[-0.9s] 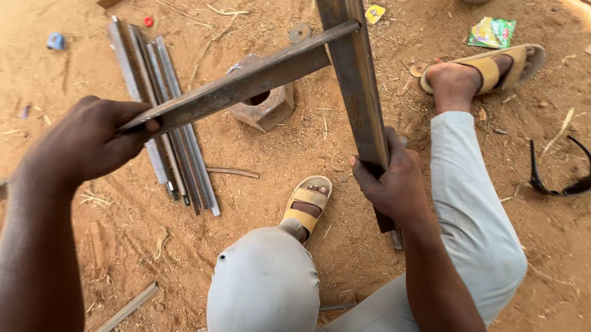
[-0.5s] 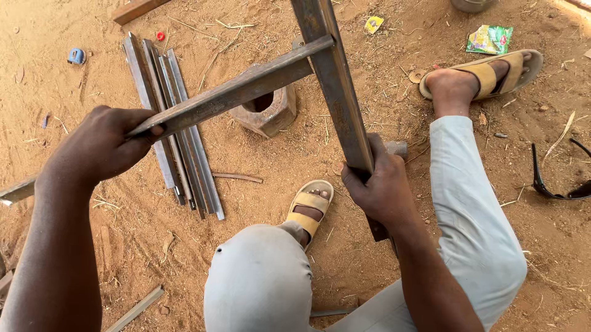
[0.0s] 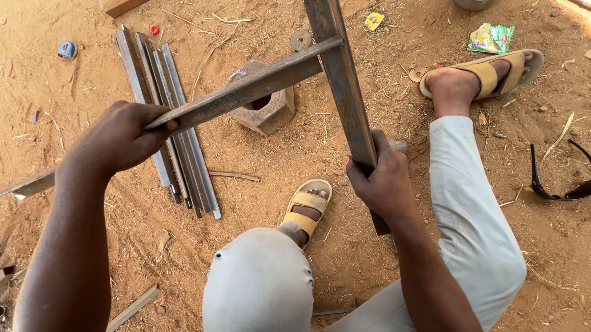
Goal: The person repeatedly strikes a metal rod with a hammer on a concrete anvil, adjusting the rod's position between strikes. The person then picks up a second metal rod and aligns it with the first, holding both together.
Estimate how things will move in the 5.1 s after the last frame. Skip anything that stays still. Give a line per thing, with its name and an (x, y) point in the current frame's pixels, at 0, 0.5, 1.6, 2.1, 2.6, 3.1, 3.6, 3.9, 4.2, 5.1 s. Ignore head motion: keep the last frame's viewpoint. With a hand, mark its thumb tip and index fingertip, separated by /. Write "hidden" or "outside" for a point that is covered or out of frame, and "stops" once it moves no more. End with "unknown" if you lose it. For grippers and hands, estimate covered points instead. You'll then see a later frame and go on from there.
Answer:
long notched steel angle bar: (180, 117) (186, 117) (137, 67) outside outside outside outside (68, 108) (133, 120) (371, 10)
long notched steel angle bar: (346, 88) (346, 84) (339, 46) (278, 31) (270, 55) (271, 51) outside (460, 76) (471, 74) outside
left hand: (174, 126)/(171, 132) (184, 124)/(180, 130) (132, 110)/(135, 138) outside outside outside outside (43, 148)/(79, 158) (115, 162)/(143, 165) (273, 155)/(277, 155)
right hand: (348, 159)/(360, 140) (352, 159)/(364, 139) (354, 153)/(365, 140) (347, 156)/(353, 145) (342, 158)/(345, 143) (341, 158)/(342, 143) (340, 149)/(347, 138) (552, 23)/outside outside outside

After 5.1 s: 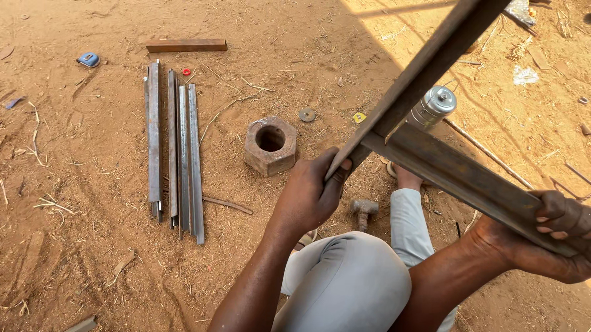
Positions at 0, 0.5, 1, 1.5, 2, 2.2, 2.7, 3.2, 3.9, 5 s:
long notched steel angle bar: (392, 109) (380, 120) (351, 129) (231, 224) (225, 269) (233, 242) (388, 130) (363, 151) (339, 154) (339, 154)
long notched steel angle bar: (503, 198) (486, 194) (470, 194) (437, 177) (342, 159) stops
gray steel angle bar: (196, 163) (196, 163) (196, 163) (196, 163) (196, 163) (196, 163) (196, 163) (196, 163) (190, 149) (266, 135)
short sledge hammer: (363, 219) (363, 219) (363, 219) (363, 219) (363, 219) (363, 219) (363, 219) (363, 219) (354, 228) (349, 211)
left hand: (347, 164)/(342, 168) (339, 163)/(336, 163) (310, 165)/(309, 164) (223, 242)/(221, 252) (219, 277)/(217, 290) (232, 241)/(228, 243) (383, 125)/(385, 111) (221, 195)/(212, 187) (195, 210)/(177, 201) (266, 151)/(272, 150)
right hand: outside/(572, 245) (570, 227)/(546, 233) (566, 227)/(539, 230) (411, 178)/(420, 176) (348, 155)/(359, 156) (354, 158)/(359, 152) (323, 163)/(336, 146) (347, 171)/(355, 162) (365, 232)/(379, 232) (364, 220)/(357, 220)

